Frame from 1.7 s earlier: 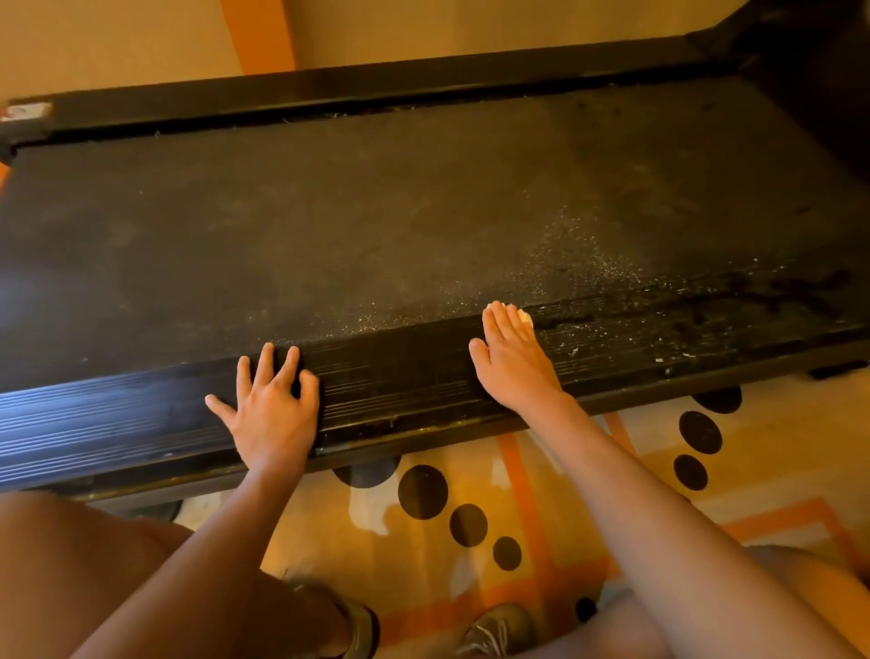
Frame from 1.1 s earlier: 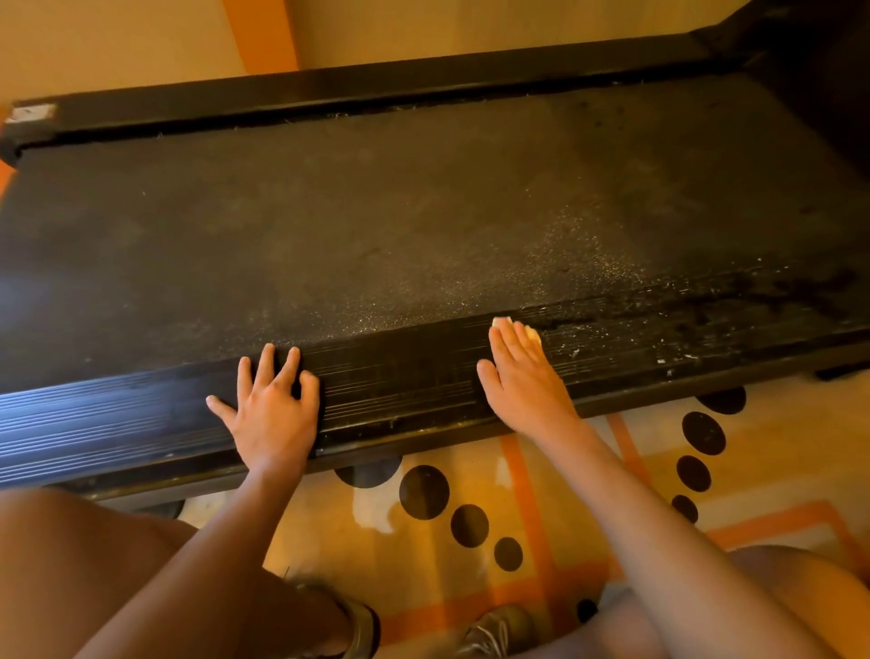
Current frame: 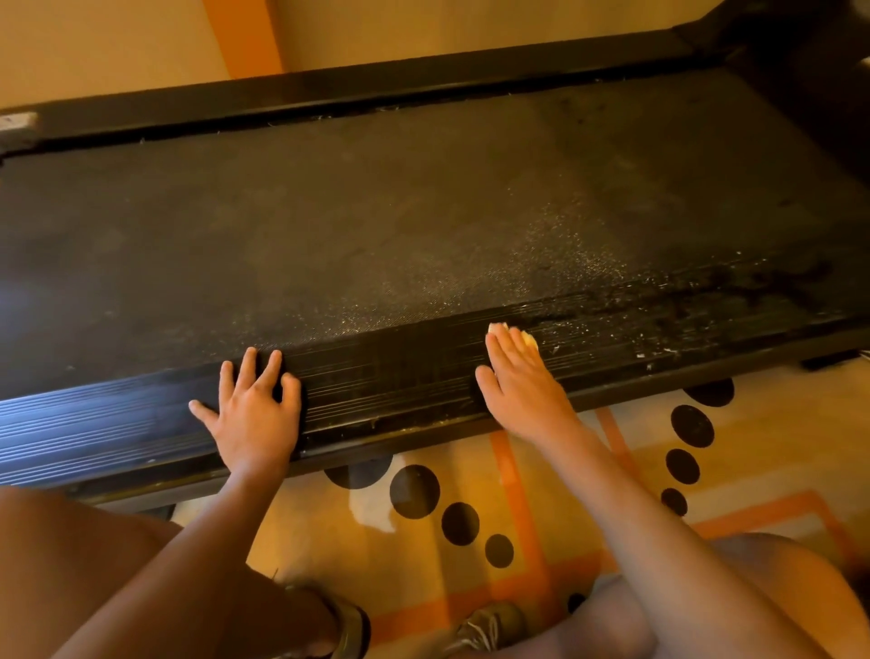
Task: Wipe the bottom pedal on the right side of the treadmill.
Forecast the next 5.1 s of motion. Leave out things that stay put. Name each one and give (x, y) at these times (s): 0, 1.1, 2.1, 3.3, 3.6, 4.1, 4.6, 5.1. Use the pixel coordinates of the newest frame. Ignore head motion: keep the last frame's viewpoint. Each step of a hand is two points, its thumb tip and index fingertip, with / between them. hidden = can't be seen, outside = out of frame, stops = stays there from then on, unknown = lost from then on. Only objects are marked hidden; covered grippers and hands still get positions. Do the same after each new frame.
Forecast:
white wet wipe: (525, 338) (538, 320) (541, 332) (562, 301) (596, 349) (607, 351) (622, 347) (627, 342)
left hand: (286, 377)/(274, 353) (446, 347)/(432, 328) stops
right hand: (483, 362)/(494, 325) (494, 341)/(503, 307) (498, 351)/(509, 319) (518, 316)/(527, 289) (563, 374)/(555, 341) (575, 381)/(567, 342) (587, 375)/(578, 339) (592, 371)/(585, 334)

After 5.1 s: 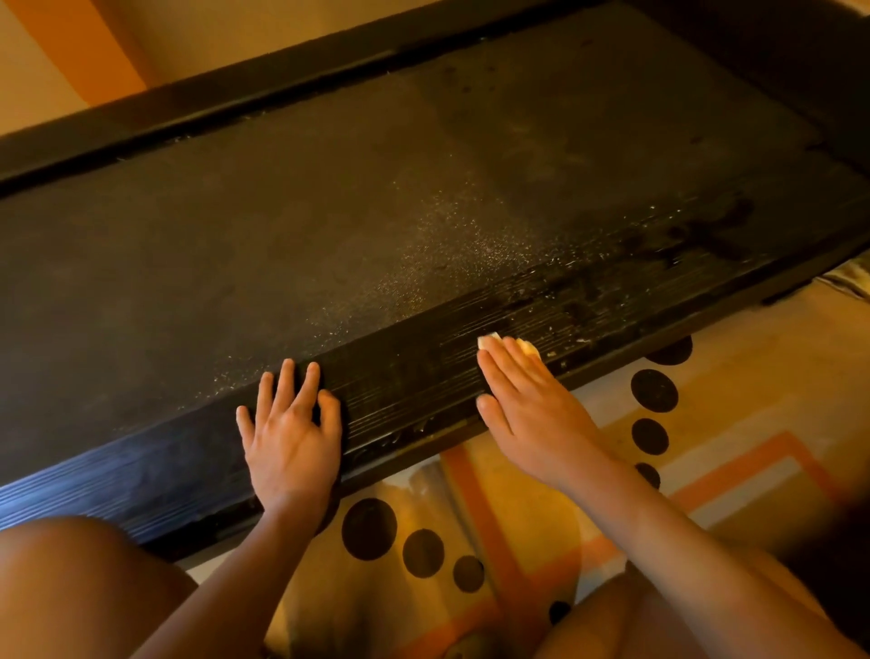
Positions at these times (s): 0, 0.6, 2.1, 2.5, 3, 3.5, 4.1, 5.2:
white wet wipe: (522, 348) (531, 346) (599, 293) (600, 307) (586, 315) (596, 311) (578, 278) (648, 250)
left hand: (324, 392)/(309, 363) (325, 391)/(310, 362) (323, 391)/(307, 364) (324, 393)/(310, 365) (321, 393)/(308, 365) (490, 326)/(475, 294) stops
right hand: (483, 394)/(481, 344) (492, 391)/(489, 343) (545, 318)/(558, 279) (548, 334)/(556, 295) (536, 343)/(545, 303) (553, 339)/(554, 297) (539, 311)/(532, 276) (602, 264)/(598, 241)

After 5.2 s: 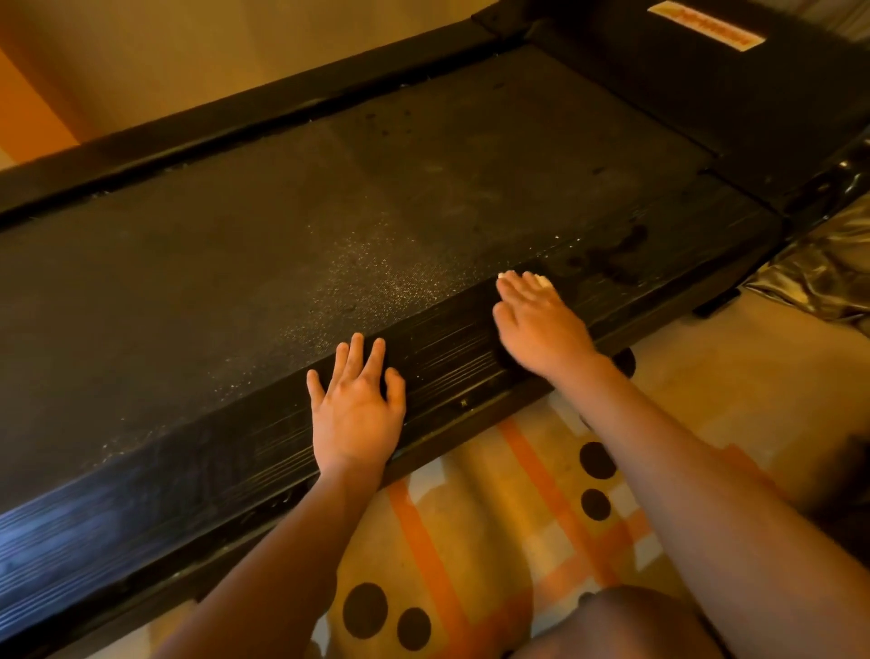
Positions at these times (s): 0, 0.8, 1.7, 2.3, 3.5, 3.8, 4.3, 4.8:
white wet wipe: (541, 281) (590, 289) (605, 295) (583, 299) (571, 266) (591, 243) (587, 249) (609, 245)
left hand: (389, 366)/(376, 334) (390, 367)/(377, 336) (391, 367)/(378, 335) (392, 368)/(379, 335) (504, 311)/(481, 287) stops
right hand: (496, 299)/(498, 274) (549, 307)/(547, 278) (563, 312)/(564, 283) (548, 326)/(543, 296) (548, 293)/(530, 267) (557, 268)/(549, 245) (556, 272)/(547, 247) (583, 271)/(567, 246)

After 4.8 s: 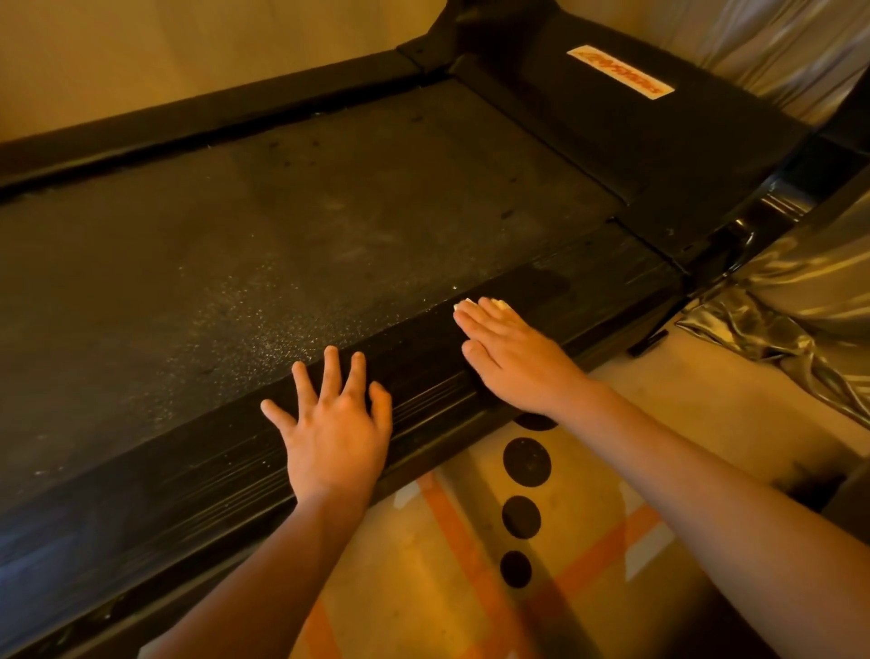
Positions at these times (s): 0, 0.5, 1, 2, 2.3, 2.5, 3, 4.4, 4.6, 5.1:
white wet wipe: (496, 304) (621, 234) (594, 254) (522, 341) (586, 296) (529, 330) (607, 294) (614, 242) (543, 298) (481, 367)
right hand: (466, 334)/(455, 302) (580, 242)/(583, 226) (567, 268)/(562, 247) (492, 372)/(480, 331) (541, 314)/(541, 286) (512, 364)/(495, 325) (568, 311)/(563, 285) (575, 251)/(577, 234) (509, 320)/(502, 290) (449, 403)/(447, 361)

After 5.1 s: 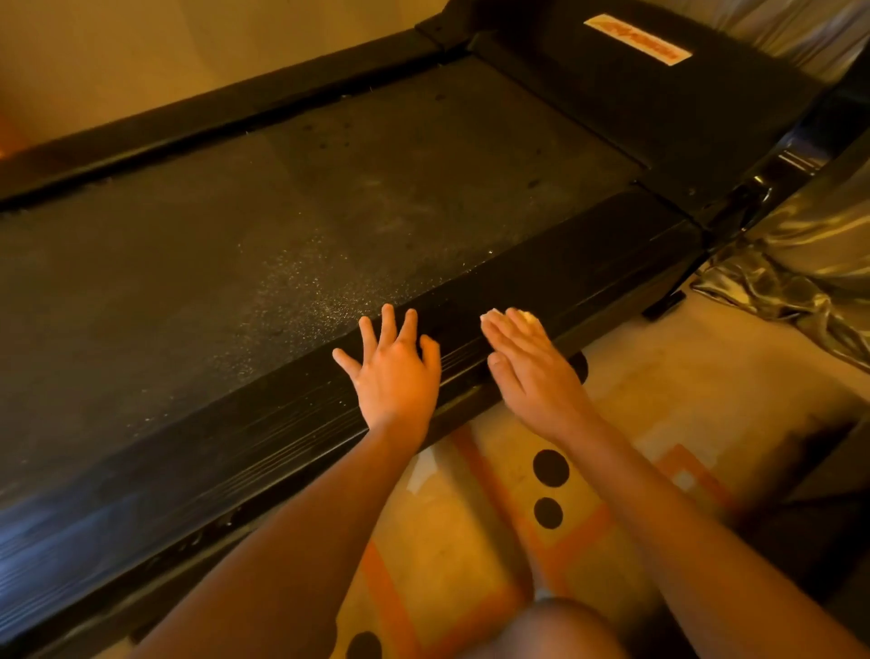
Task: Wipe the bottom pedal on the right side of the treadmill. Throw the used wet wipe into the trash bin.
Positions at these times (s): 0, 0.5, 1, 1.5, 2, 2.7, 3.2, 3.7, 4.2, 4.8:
white wet wipe: (523, 317) (455, 342) (449, 347) (313, 400) (16, 523) outside outside hidden hidden hidden
left hand: (424, 333)/(410, 306) (375, 422)/(376, 374) (286, 472)/(300, 414) (119, 543)/(136, 471) outside outside outside unknown
right hand: (497, 348)/(491, 315) (472, 368)/(455, 336) (449, 361)/(446, 363) (315, 387)/(322, 379) outside/(35, 485) outside outside unknown

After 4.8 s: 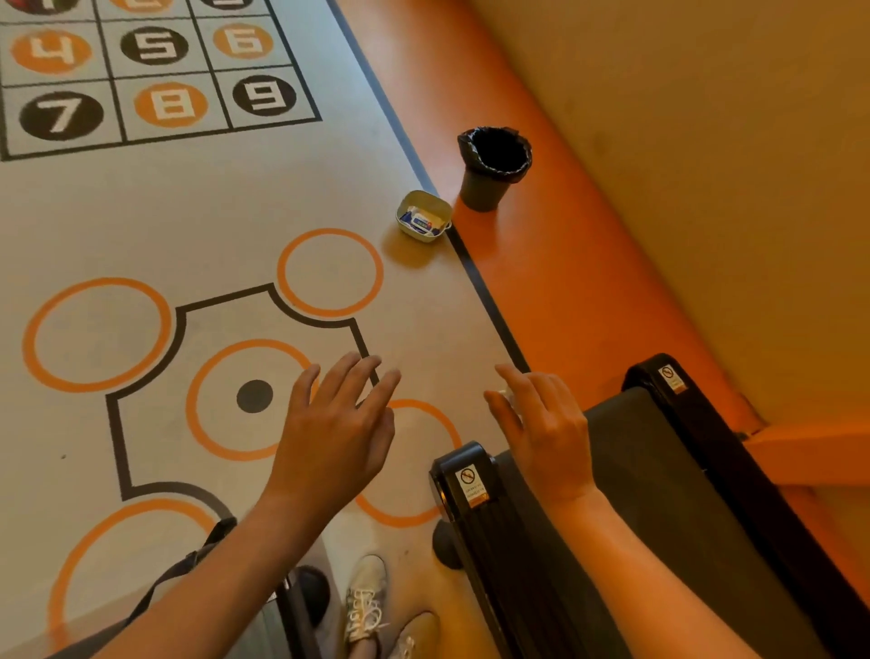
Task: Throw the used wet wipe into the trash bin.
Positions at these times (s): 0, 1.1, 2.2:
white wet wipe: (508, 398) (553, 80) outside
left hand: (385, 413)/(387, 373) (415, 42)/(425, 22) outside
right hand: (490, 392)/(502, 365) (539, 63)/(558, 63) outside

